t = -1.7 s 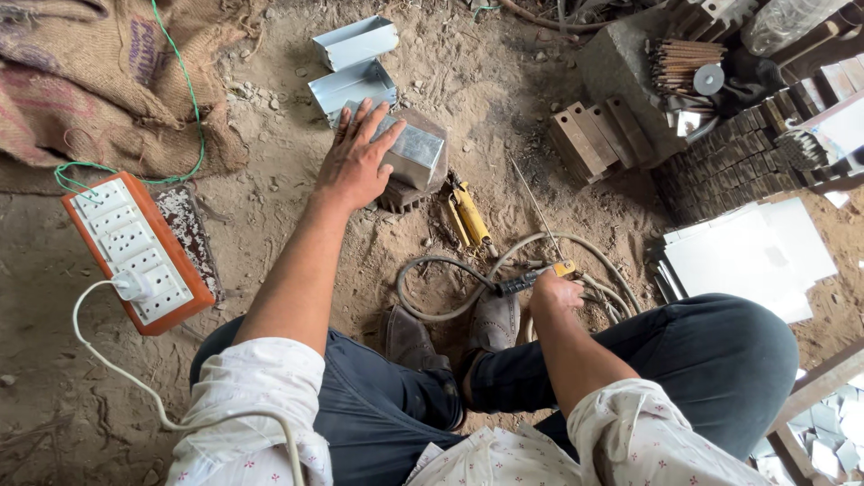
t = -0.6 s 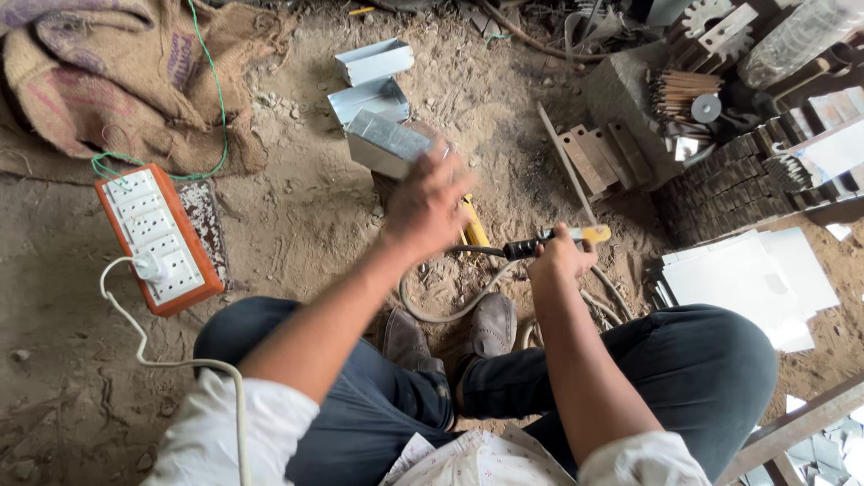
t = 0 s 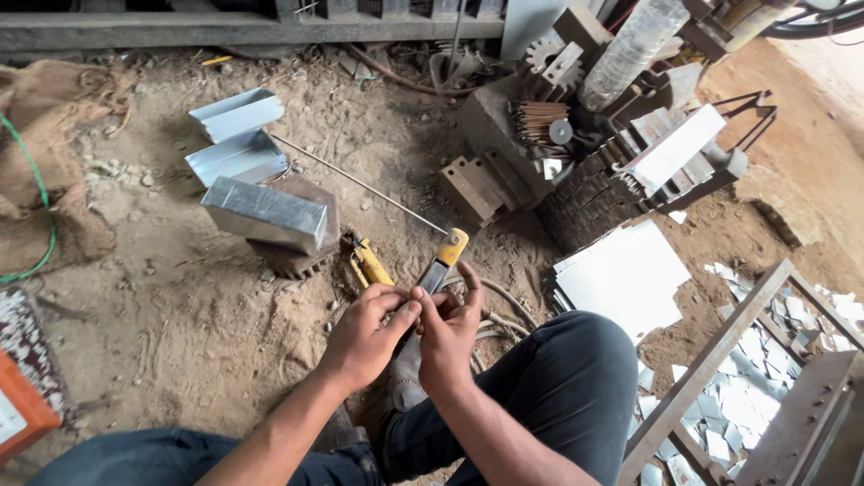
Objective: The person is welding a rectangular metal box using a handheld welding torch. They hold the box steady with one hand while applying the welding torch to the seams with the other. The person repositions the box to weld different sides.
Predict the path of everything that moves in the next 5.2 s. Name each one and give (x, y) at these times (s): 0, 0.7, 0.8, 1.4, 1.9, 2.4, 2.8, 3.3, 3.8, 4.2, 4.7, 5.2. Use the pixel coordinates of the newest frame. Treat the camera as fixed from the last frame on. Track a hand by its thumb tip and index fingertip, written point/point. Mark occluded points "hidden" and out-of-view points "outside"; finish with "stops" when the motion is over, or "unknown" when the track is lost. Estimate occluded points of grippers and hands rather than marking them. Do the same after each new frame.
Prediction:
yellow and black welding electrode holder with rod: (440, 265) (477, 283) (486, 302) (486, 317) (493, 323) (496, 321) (505, 321) (504, 320) (488, 329) (485, 334) (486, 341) (476, 354)
left hand: (415, 305)/(410, 302) (443, 348)/(432, 341) (435, 359)/(423, 342) (281, 259)/(269, 190) (272, 244)/(265, 187) (275, 244)/(271, 189) (276, 246)/(269, 190) (279, 257)/(272, 202) (279, 254)/(273, 202) (278, 250)/(272, 202) (257, 237)/(248, 200) (254, 246)/(252, 201)
right hand: (419, 291)/(458, 263) (452, 300)/(450, 293) (457, 321)/(457, 314) (452, 333)/(470, 329) (460, 332)/(472, 329) (463, 329)/(477, 330) (471, 327)/(483, 324) (470, 328)/(484, 325) (454, 341)/(467, 335) (453, 347)/(466, 337) (453, 352)/(470, 335) (441, 363)/(454, 356)

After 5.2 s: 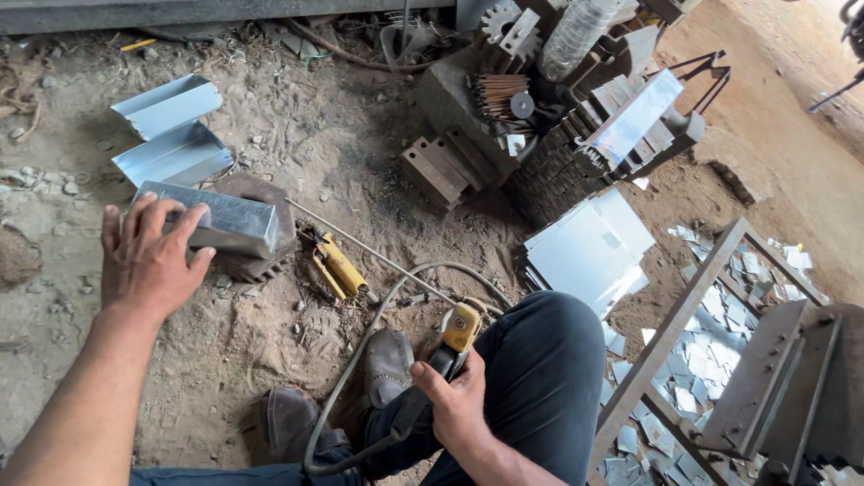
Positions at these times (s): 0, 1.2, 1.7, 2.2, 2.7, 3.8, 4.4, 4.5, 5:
yellow and black welding electrode holder with rod: (451, 351) (453, 346) (483, 344) (474, 340) (469, 340) (466, 338) (472, 336) stops
galvanized rectangular metal box: (209, 219) (211, 206) (249, 212) (228, 213) stops
left hand: (210, 255)/(201, 207) (208, 241)/(204, 202) (243, 245)/(238, 200) (229, 245)/(216, 204) (229, 243)/(220, 215) (228, 249)/(215, 214) (227, 244)/(214, 217) (226, 244)/(215, 215) (217, 239)/(216, 216)
right hand: (415, 365)/(429, 354) (423, 363)/(444, 345) (451, 360)/(462, 345) (441, 357)/(451, 341) stops

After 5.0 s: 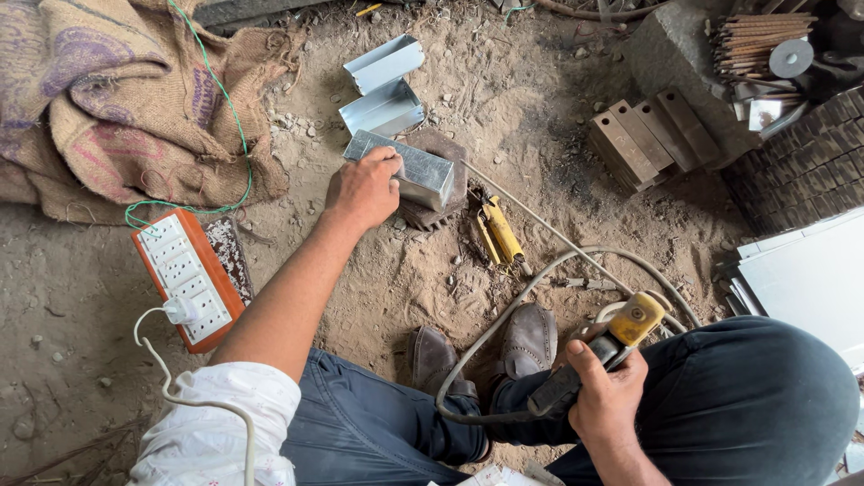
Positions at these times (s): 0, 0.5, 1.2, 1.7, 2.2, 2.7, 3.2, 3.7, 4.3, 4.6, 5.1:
left hand: (392, 187)/(396, 166) (387, 186)/(396, 169) (383, 189)/(393, 169) (381, 185)/(393, 165) (375, 182)/(389, 169) (380, 183)/(395, 164) (379, 181)/(390, 162) (383, 181)/(396, 161) (381, 184)/(395, 166) (379, 174)/(397, 175) (385, 177)/(397, 161)

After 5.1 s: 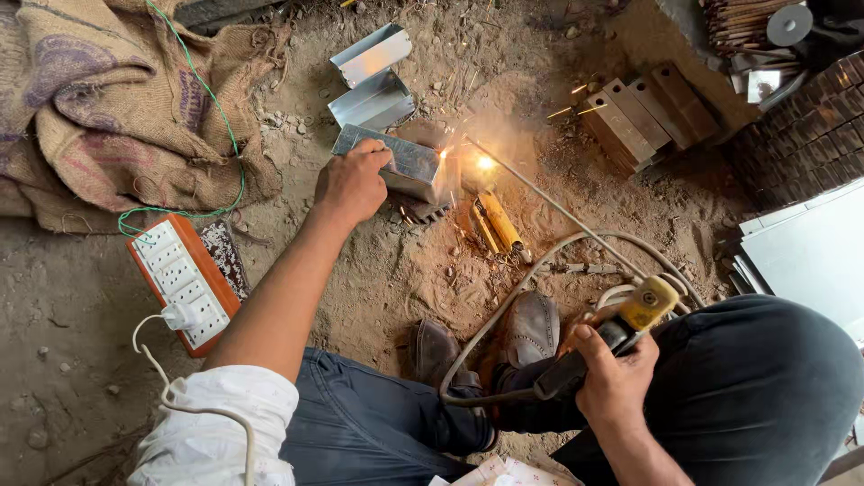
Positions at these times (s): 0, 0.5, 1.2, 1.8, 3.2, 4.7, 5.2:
left hand: (376, 174)/(387, 156) (372, 177)/(385, 160) (373, 180)/(384, 159) (372, 175)/(386, 161) (378, 181)/(388, 158) (369, 196)/(367, 159) (368, 196)/(368, 159)

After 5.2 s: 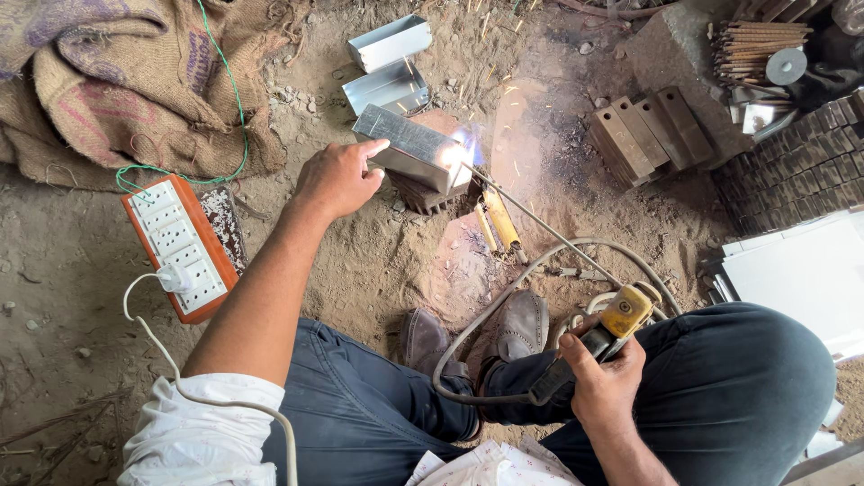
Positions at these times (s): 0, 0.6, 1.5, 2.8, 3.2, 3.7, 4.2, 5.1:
yellow and black welding electrode holder with rod: (607, 335) (610, 334) (613, 351) (611, 354) (611, 354) (611, 356) (631, 356) (657, 334)
left hand: (379, 176)/(383, 140) (378, 177)/(385, 146) (377, 176)/(378, 150) (379, 173)/(378, 145) (377, 174)/(377, 147) (376, 172)/(377, 143) (369, 168)/(369, 144) (609, 366)/(613, 386)
right hand: (566, 338)/(582, 328) (573, 339)/(590, 326) (571, 356)/(585, 347) (570, 359)/(584, 347) (570, 359)/(586, 347) (572, 363)/(587, 349) (589, 355)/(606, 346) (587, 356)/(601, 336)

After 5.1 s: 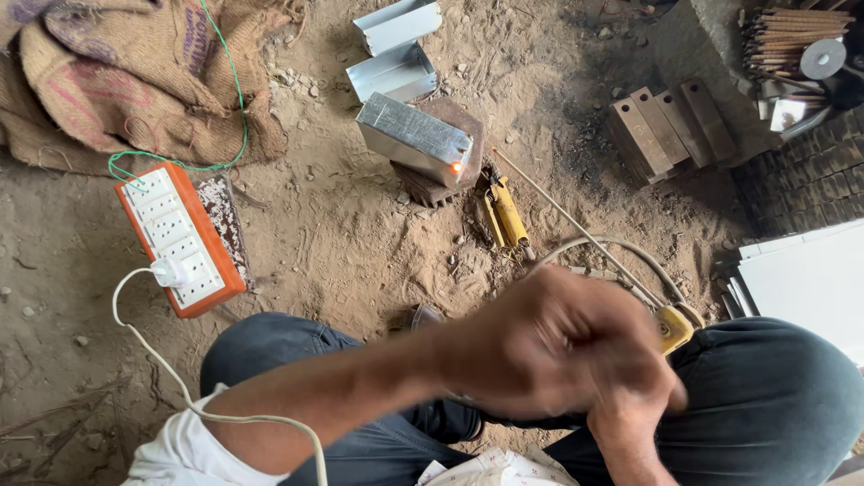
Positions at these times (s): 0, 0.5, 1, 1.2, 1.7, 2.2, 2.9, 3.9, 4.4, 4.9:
yellow and black welding electrode holder with rod: (667, 333) (640, 354) (678, 325) (646, 347) (654, 345) (652, 341) (651, 337) (625, 346) stops
galvanized rectangular metal box: (414, 139) (414, 139) (414, 139) (414, 139) (423, 147) (433, 137) (440, 131) (419, 132) stops
right hand: (593, 354)/(609, 333) (596, 353)/(616, 346) (598, 349)/(616, 342) (602, 346)/(620, 340) (615, 344)/(627, 334) (611, 341)/(624, 329) (611, 337)/(626, 327) (582, 350)/(596, 341) stops

